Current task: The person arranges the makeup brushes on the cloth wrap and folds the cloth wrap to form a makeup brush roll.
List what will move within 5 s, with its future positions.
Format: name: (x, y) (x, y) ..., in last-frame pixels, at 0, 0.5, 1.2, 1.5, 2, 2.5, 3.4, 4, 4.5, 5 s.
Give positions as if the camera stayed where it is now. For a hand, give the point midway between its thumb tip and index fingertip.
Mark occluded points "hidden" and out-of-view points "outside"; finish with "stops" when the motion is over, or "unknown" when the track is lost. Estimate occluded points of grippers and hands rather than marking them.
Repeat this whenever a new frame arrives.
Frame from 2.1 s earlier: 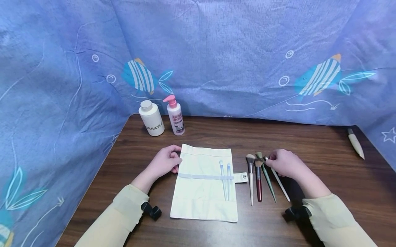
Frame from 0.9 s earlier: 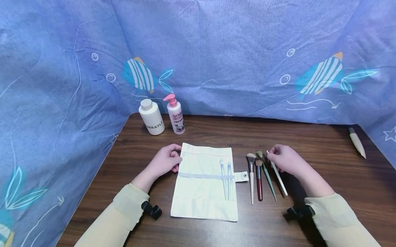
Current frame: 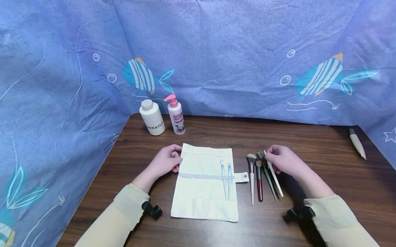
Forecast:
thin white makeup brush: (274, 175) (271, 174) (270, 174) (269, 173) (267, 172) (267, 171) (268, 172) (265, 172) (263, 172) (261, 172)
right hand: (267, 157) (267, 157) (266, 156) (264, 156) (265, 155) (264, 155) (264, 154) (262, 156) (261, 156) (259, 156)

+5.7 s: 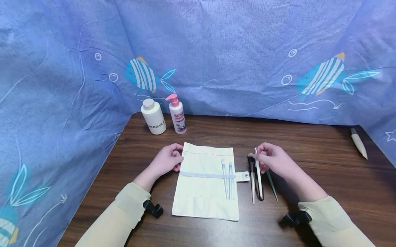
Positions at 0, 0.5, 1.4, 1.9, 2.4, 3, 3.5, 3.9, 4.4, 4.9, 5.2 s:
thin white makeup brush: (259, 172) (256, 174) (251, 172) (247, 170) (244, 170) (239, 167) (234, 167) (230, 165) (224, 163) stops
right hand: (256, 156) (253, 158) (249, 157) (245, 154) (242, 155) (237, 152) (232, 152) (228, 150) (223, 148) stops

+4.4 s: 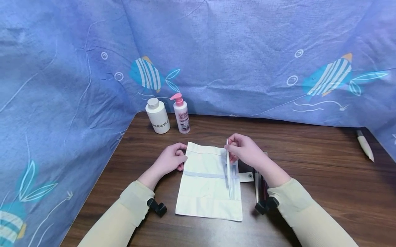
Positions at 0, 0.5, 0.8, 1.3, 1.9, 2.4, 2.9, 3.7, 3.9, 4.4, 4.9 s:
thin white makeup brush: (228, 163) (228, 162) (227, 161) (227, 157) (227, 154) (225, 158) (224, 161) (222, 171) (222, 175) (222, 180) (221, 182)
right hand: (227, 148) (227, 147) (228, 146) (230, 143) (230, 142) (228, 145) (227, 146) (225, 158) (226, 161) (226, 167) (224, 161)

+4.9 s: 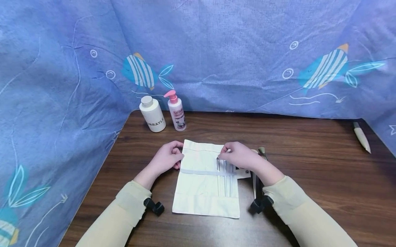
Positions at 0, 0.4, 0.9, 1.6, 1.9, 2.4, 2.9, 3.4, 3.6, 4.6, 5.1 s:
right hand: (221, 158) (224, 154) (227, 152) (240, 151) (245, 152) (257, 153) (262, 154) (266, 157) stops

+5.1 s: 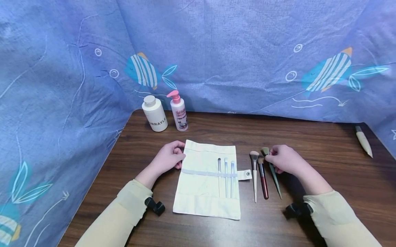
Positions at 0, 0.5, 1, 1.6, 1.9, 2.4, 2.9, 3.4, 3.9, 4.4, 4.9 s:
green makeup brush: (273, 172) (271, 169) (271, 170) (269, 169) (267, 168) (261, 168) (260, 168) (257, 166) stops
right hand: (270, 161) (270, 159) (270, 158) (269, 156) (267, 155) (264, 155) (262, 154) (259, 153) stops

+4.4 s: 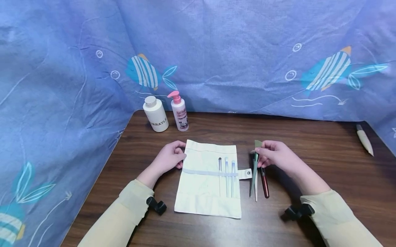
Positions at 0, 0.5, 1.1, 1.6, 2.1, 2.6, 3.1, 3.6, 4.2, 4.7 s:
green makeup brush: (255, 167) (254, 167) (253, 166) (245, 161) (237, 158) (233, 157) (225, 155) (221, 150) (222, 149) (218, 155)
right hand: (258, 154) (257, 153) (255, 152) (248, 149) (240, 145) (236, 144) (229, 141) (227, 138) (227, 139) (222, 143)

